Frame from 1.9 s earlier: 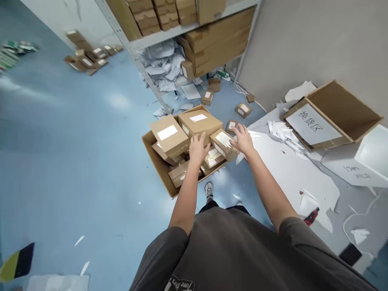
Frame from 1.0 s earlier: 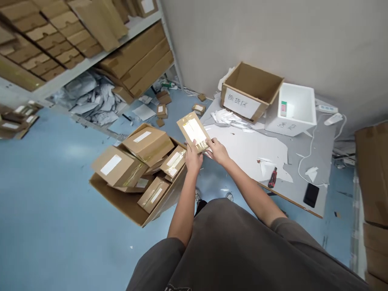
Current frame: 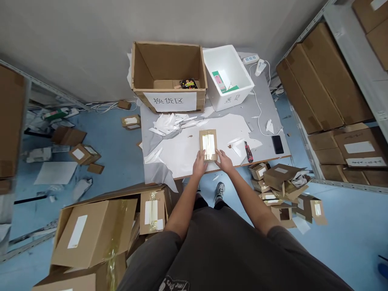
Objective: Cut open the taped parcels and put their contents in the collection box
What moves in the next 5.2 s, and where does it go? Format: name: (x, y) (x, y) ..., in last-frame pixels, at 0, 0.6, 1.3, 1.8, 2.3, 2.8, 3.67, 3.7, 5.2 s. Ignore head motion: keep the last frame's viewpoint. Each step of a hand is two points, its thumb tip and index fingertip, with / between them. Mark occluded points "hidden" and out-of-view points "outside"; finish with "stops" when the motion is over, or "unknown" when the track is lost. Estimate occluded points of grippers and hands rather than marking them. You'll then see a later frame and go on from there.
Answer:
small taped cardboard parcel: (209, 145) (212, 150) (212, 146) (212, 148) (213, 146) (214, 145) (215, 150) (215, 150) (213, 146)
left hand: (206, 163)/(205, 150) (207, 146)/(202, 137) (210, 161)/(208, 149) (209, 146)/(204, 135) (209, 164)/(209, 151) (209, 141)/(203, 133) stops
right hand: (216, 161)/(216, 150) (219, 144)/(218, 138) (219, 160)/(217, 149) (219, 140)/(217, 132) (218, 163)/(216, 151) (220, 139)/(220, 129) (219, 139)/(217, 132) (219, 139)/(217, 131) (211, 163)/(206, 155)

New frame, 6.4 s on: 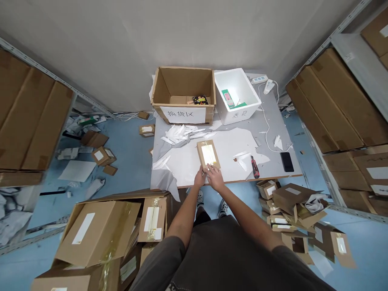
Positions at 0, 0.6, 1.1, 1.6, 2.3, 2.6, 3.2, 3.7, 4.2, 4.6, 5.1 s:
red and black utility knife: (255, 167) (255, 167) (255, 167) (255, 167) (255, 167) (255, 167) (255, 167) (257, 166) (254, 159) (204, 153) (204, 154)
left hand: (208, 171)/(203, 164) (217, 170)/(211, 156) (211, 169)/(207, 157) (208, 172)/(201, 163) (212, 170)/(202, 158) (207, 174)/(201, 166) (210, 174)/(210, 162) (211, 171)/(207, 162) (208, 169)/(198, 154) (205, 167)/(198, 152) (205, 167)/(199, 152)
right hand: (209, 176)/(203, 168) (220, 168)/(218, 157) (216, 167)/(214, 160) (213, 174)/(208, 166) (215, 171)/(211, 162) (209, 178)/(202, 170) (216, 172)/(214, 162) (260, 167)/(262, 163) (252, 164)/(254, 159) (205, 155)/(203, 147) (205, 159)/(203, 149)

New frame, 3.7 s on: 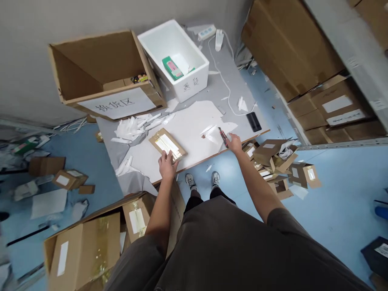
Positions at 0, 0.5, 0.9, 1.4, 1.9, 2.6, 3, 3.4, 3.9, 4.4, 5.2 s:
small taped cardboard parcel: (168, 145) (169, 150) (168, 151) (168, 151) (168, 150) (172, 150) (170, 149) (168, 155) stops
red and black utility knife: (224, 138) (220, 132) (163, 144) (164, 144) (175, 154) (186, 164) (198, 160) (201, 162) (199, 159) (192, 151) (189, 150)
left hand: (178, 160)/(171, 151) (174, 158)/(157, 146) (170, 158)/(158, 145) (171, 157)/(159, 143) (169, 158)/(158, 144) (170, 158)/(159, 145) (175, 164)/(182, 153) (181, 164)/(180, 155) (173, 160)/(173, 153) (176, 164)/(174, 152) (175, 165)/(175, 152)
right hand: (226, 139)/(228, 134) (219, 138)/(221, 132) (163, 146)/(159, 138) (166, 150)/(161, 139) (177, 161)/(173, 153) (192, 172)/(185, 162) (197, 165)/(197, 156) (199, 162)/(199, 160) (197, 160)/(197, 157) (193, 152)/(190, 149) (192, 151)/(189, 149)

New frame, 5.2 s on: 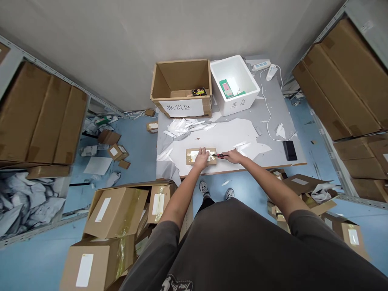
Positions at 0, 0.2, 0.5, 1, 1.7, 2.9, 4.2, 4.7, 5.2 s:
red and black utility knife: (221, 156) (222, 156) (223, 156) (224, 158) (227, 166) (224, 160) (219, 160) (218, 145) (218, 154)
left hand: (206, 166)/(209, 155) (205, 165)/(209, 155) (206, 166)/(210, 156) (206, 165)/(210, 156) (206, 166)/(210, 156) (209, 158)/(212, 152) (207, 158)/(205, 151) (202, 165)/(205, 155) (200, 167)/(206, 157)
right hand: (225, 158)/(222, 155) (226, 158)/(223, 156) (227, 158)/(223, 155) (226, 159)/(224, 158) (225, 165)/(221, 163) (225, 162)/(226, 161) (213, 160)/(216, 160) (212, 148)/(218, 148) (211, 158)/(217, 156)

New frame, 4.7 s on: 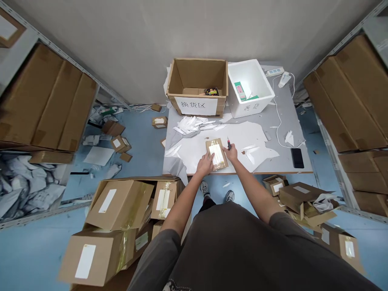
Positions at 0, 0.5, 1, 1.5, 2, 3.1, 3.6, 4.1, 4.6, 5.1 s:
small taped cardboard parcel: (216, 154) (210, 153) (206, 152) (206, 151) (206, 152) (205, 150) (206, 155) stops
red and black utility knife: (229, 145) (228, 154) (228, 157) (227, 156) (228, 161) (230, 159) (228, 157) (228, 155) (229, 152) (229, 150)
left hand: (212, 164)/(215, 155) (209, 166)/(216, 157) (212, 164)/(213, 152) (212, 163)/(213, 150) (212, 162)/(212, 148) (211, 152)/(216, 146) (211, 154)/(213, 148) stops
right hand: (223, 149)/(229, 149) (221, 158)/(227, 157) (226, 159)/(227, 160) (227, 157)/(227, 158) (222, 161)/(226, 164) (228, 160)/(228, 159) (227, 158)/(227, 157) (227, 156)/(227, 154) (226, 153)/(226, 151) (225, 151)/(225, 148)

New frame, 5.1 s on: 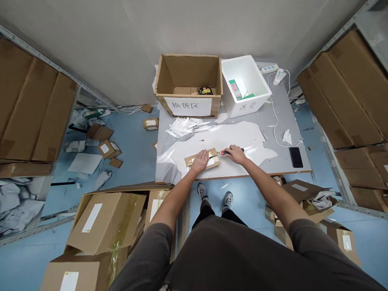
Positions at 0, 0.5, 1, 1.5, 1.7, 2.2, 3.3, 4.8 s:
small taped cardboard parcel: (202, 160) (206, 161) (207, 162) (209, 156) (208, 156) (201, 159) (200, 159) (208, 161)
red and black utility knife: (226, 152) (225, 162) (220, 158) (224, 158) (223, 165) (216, 162) (199, 151) (220, 180)
left hand: (207, 157)/(208, 151) (203, 161)/(202, 151) (208, 177)/(202, 161) (203, 166)/(198, 160) (201, 166)/(200, 163) (200, 169)/(200, 166) (199, 163)/(190, 150) (204, 164)/(194, 151)
right hand: (222, 153)/(222, 150) (220, 162)/(224, 158) (215, 159)/(221, 162) (217, 158)/(224, 160) (217, 161)/(219, 165) (210, 163)/(211, 163) (199, 163)/(198, 148) (225, 188)/(221, 175)

